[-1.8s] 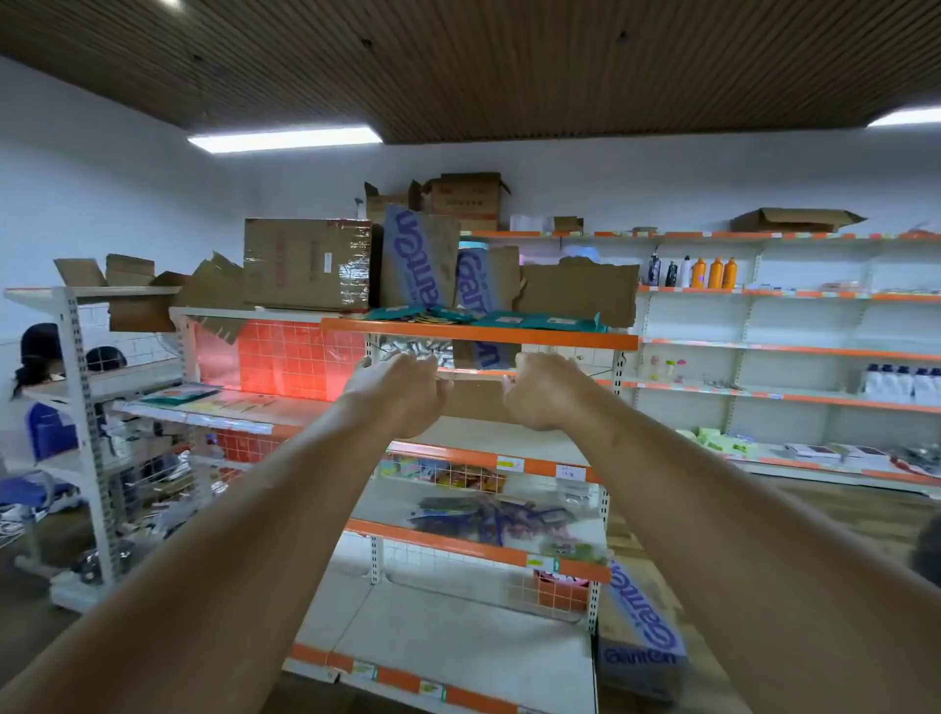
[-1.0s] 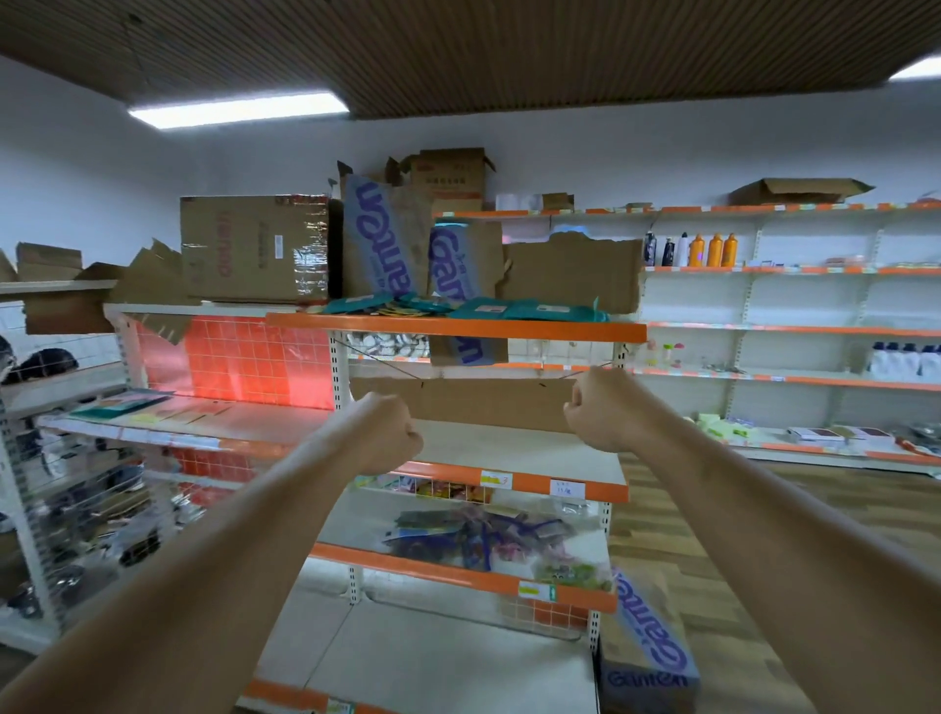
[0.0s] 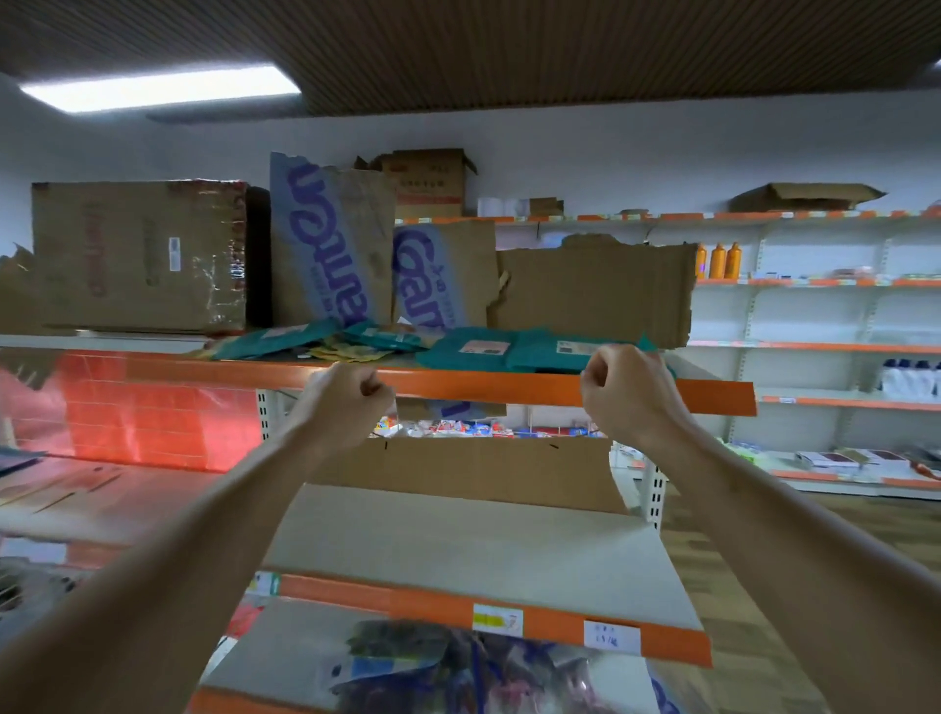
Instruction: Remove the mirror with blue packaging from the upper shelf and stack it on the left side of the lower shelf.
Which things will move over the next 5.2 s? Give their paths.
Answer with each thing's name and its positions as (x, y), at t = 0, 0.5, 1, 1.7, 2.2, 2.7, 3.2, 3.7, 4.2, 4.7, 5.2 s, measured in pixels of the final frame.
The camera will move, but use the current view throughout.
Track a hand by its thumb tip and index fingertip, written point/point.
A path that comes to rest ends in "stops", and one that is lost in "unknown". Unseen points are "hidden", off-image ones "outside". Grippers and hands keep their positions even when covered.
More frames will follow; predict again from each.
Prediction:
teal packaged mirror with yellow rim: (482, 349) (482, 349) (493, 348) (465, 293) (402, 332) (325, 355) (189, 397) (135, 413) (84, 477) (27, 500) outside
left hand: (385, 385)/(374, 409) (441, 345)/(442, 355) (460, 344)/(461, 355) (417, 290)/(418, 308) (353, 320)/(354, 324) (287, 366)/(289, 362) (123, 413)/(131, 415) (56, 433)/(68, 441) (9, 478)/(4, 484) outside outside
right hand: (586, 370)/(586, 384) (552, 367)/(560, 358) (544, 340)/(550, 343) (514, 271)/(505, 272) (435, 292)/(429, 293) (366, 317)/(359, 315) (221, 357)/(215, 352) (164, 365)/(160, 364) (83, 392)/(81, 360) (5, 446)/(2, 443) outside

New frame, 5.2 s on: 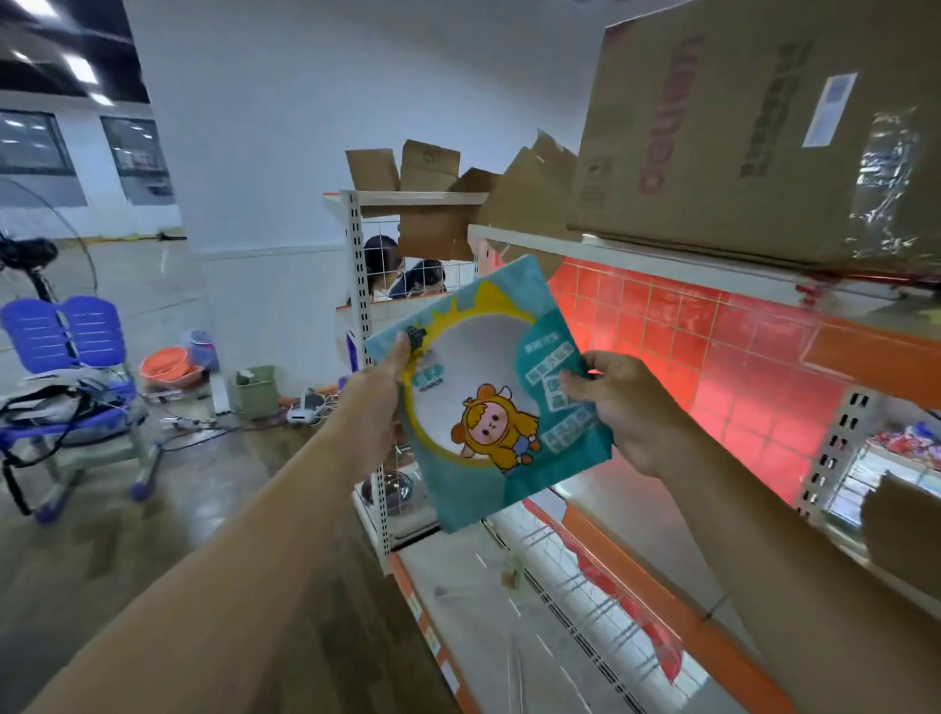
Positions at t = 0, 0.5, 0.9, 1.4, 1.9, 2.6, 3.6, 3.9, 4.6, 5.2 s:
teal packaged mirror with yellow rim: (488, 395) (469, 445) (471, 413) (453, 380) (447, 347) (480, 336) (471, 324) (465, 332) (459, 345) (456, 344)
left hand: (408, 330)/(430, 366) (422, 366)/(427, 358) (438, 353)/(438, 343) (426, 340)/(427, 317) (443, 317)/(449, 296) (476, 323)/(488, 301) (473, 319)/(482, 319) (473, 321)/(478, 321) (465, 337)/(466, 339) (456, 343)/(457, 339)
right hand: (556, 377)/(553, 380) (516, 365)/(507, 367) (512, 360)/(509, 348) (496, 346)/(496, 331) (498, 330)/(497, 322) (531, 332)/(525, 333) (508, 338)/(511, 333) (495, 344)/(509, 342) (482, 354)/(503, 352) (477, 356)/(488, 355)

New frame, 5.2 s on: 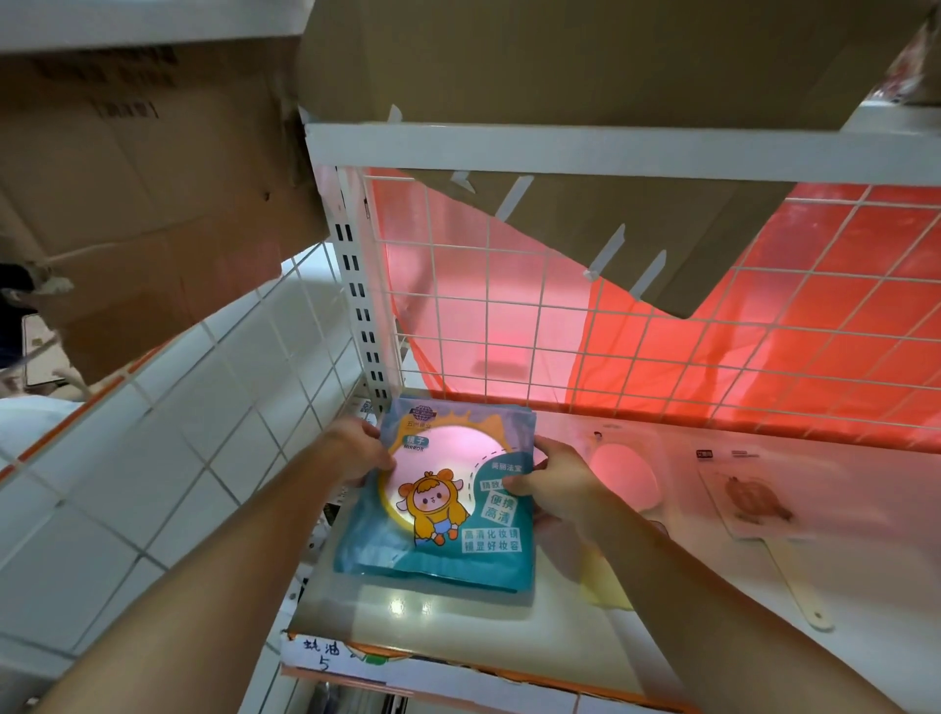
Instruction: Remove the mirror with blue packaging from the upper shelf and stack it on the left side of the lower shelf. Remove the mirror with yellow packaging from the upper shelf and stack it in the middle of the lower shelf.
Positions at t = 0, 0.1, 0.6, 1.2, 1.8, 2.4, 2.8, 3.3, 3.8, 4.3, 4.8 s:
teal packaged mirror with yellow rim: (445, 490) (445, 492) (444, 492) (438, 487) (464, 483) (461, 483) (459, 483) (464, 462) stops
left hand: (394, 465)/(383, 452) (395, 469)/(385, 457) (393, 469)/(387, 458) (383, 458)/(379, 458) (412, 437)/(406, 450) (400, 459)/(393, 457) (399, 454)/(387, 457) (471, 422)/(461, 404) (690, 470)/(650, 471) outside outside
right hand: (503, 481)/(512, 459) (505, 482)/(510, 466) (501, 479)/(508, 471) (508, 462)/(500, 465) (537, 461)/(539, 470) (526, 469)/(529, 475) (524, 469)/(532, 474) (590, 459)/(597, 437) (869, 537)/(840, 560) outside outside

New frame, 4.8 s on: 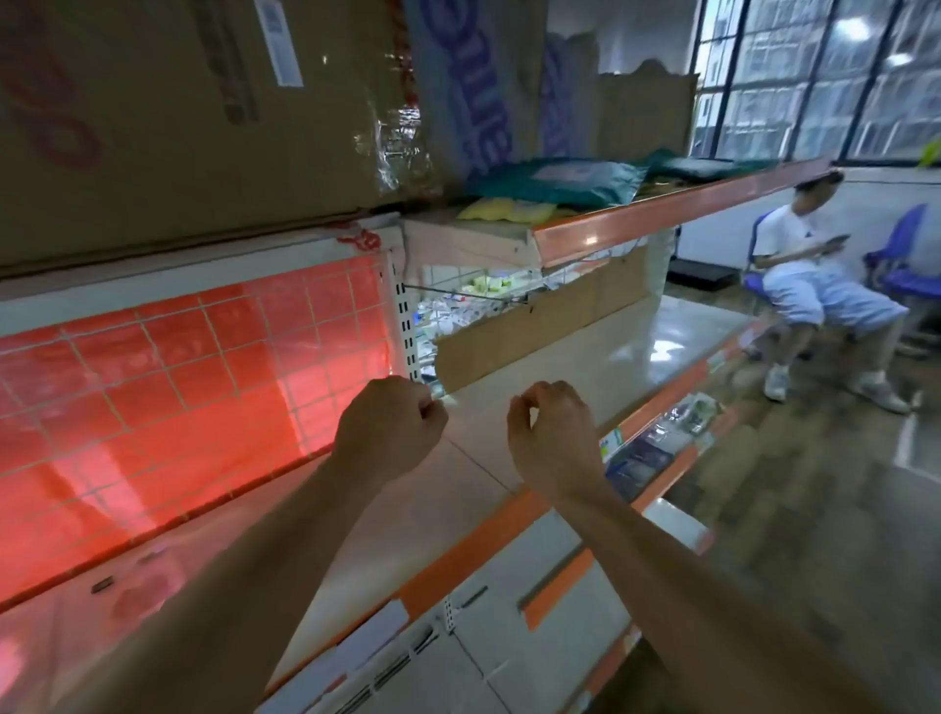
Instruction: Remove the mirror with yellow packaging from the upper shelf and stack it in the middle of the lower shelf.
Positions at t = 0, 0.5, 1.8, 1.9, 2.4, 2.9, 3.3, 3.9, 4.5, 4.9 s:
teal packaged mirror with orange rim: (559, 181) (559, 181) (586, 181) (587, 182) (576, 160) (568, 137) (546, 127) (513, 107) (543, 109) (511, 207)
left hand: (432, 400)/(404, 423) (562, 319)/(544, 337) (589, 177)/(571, 178) (586, 169)/(573, 165) (567, 178)/(571, 139) (566, 155)/(561, 147) (528, 128)/(508, 117) (517, 122)/(375, 41) (504, 166)/(490, 157) (477, 232)/(480, 215)
right hand: (523, 397)/(522, 412) (619, 313)/(616, 327) (628, 169)/(612, 165) (627, 167)/(612, 165) (625, 158)/(611, 146) (633, 109)/(614, 98) (596, 133)/(631, 61) (582, 103)/(576, 112) (603, 132)/(617, 140) (617, 187)/(605, 181)

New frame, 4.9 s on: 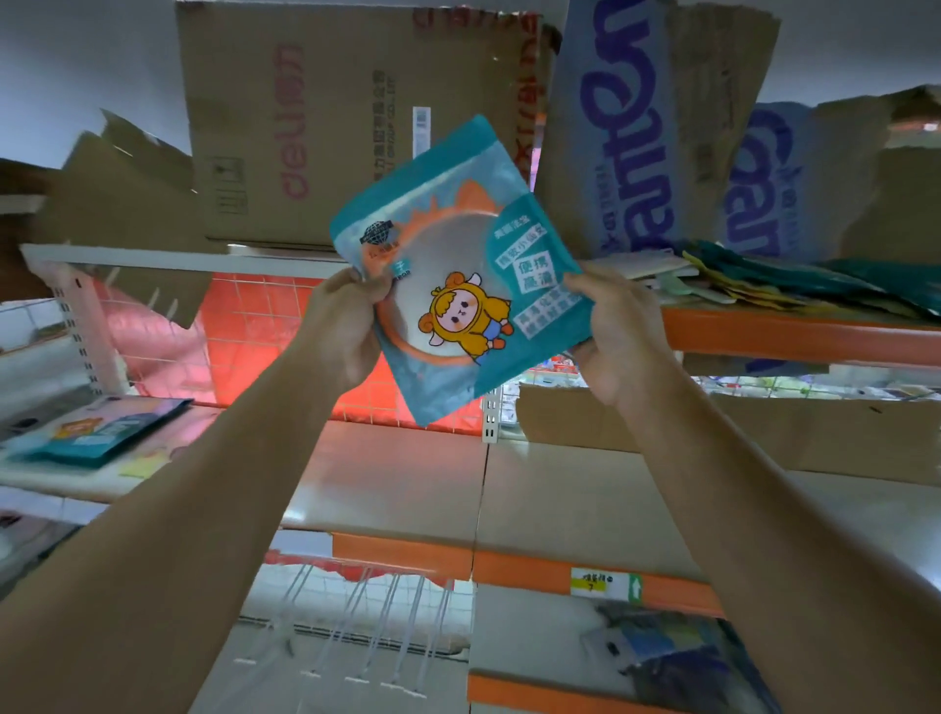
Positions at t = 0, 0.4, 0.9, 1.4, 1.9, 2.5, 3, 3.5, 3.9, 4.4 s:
teal packaged mirror with orange rim: (459, 271) (383, 348) (231, 398) (190, 433) (220, 416) (188, 413) (141, 411) (141, 399) (128, 394) (83, 395)
left hand: (390, 281)/(401, 269) (326, 326)/(341, 332) (197, 354)/(211, 381) (177, 393)/(182, 407) (192, 395)/(202, 421) (174, 399)/(179, 417) (146, 398)/(149, 421) (143, 395)/(135, 408) (136, 387)/(139, 403) (95, 391)/(102, 397)
right hand: (558, 278)/(547, 269) (454, 315)/(450, 324) (335, 364)/(338, 389) (293, 404)/(285, 433) (301, 395)/(301, 418) (273, 405)/(273, 428) (231, 405)/(223, 427) (227, 404)/(213, 417) (207, 407)/(192, 412) (161, 402)/(145, 410)

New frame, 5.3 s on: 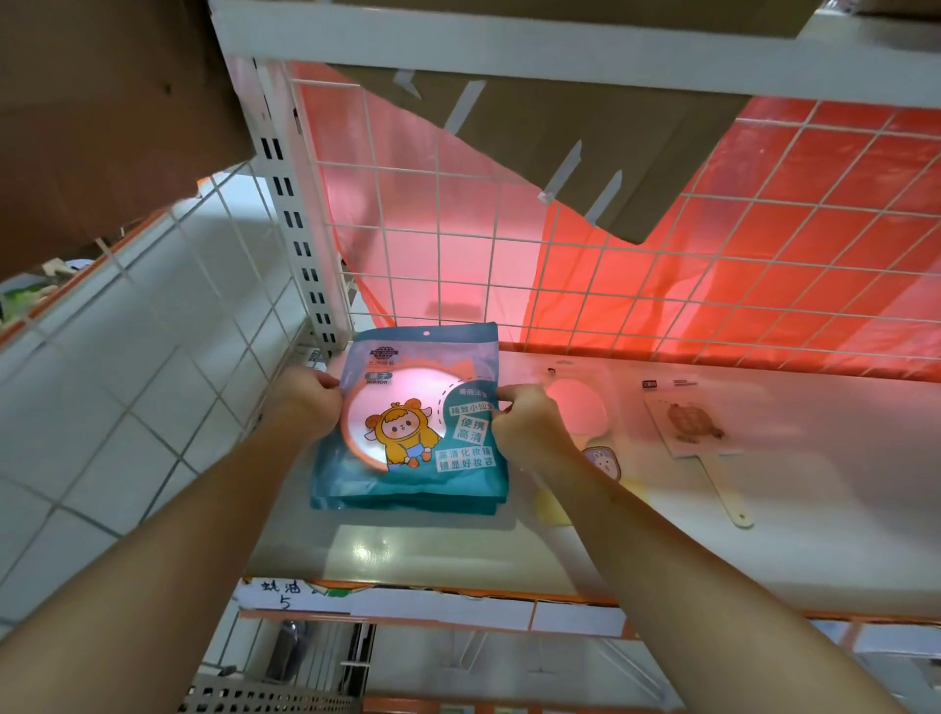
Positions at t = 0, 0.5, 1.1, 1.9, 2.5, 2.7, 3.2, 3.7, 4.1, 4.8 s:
left hand: (339, 385)/(341, 392) (337, 387)/(328, 398) (356, 364)/(349, 385) (381, 377)/(367, 363) (601, 392)/(572, 405) (724, 429)/(694, 448) outside outside outside outside
right hand: (500, 410)/(488, 393) (491, 408)/(492, 424) (499, 411)/(493, 401) (501, 405)/(513, 395) (727, 446)/(706, 430) (869, 483)/(850, 513) outside outside outside outside

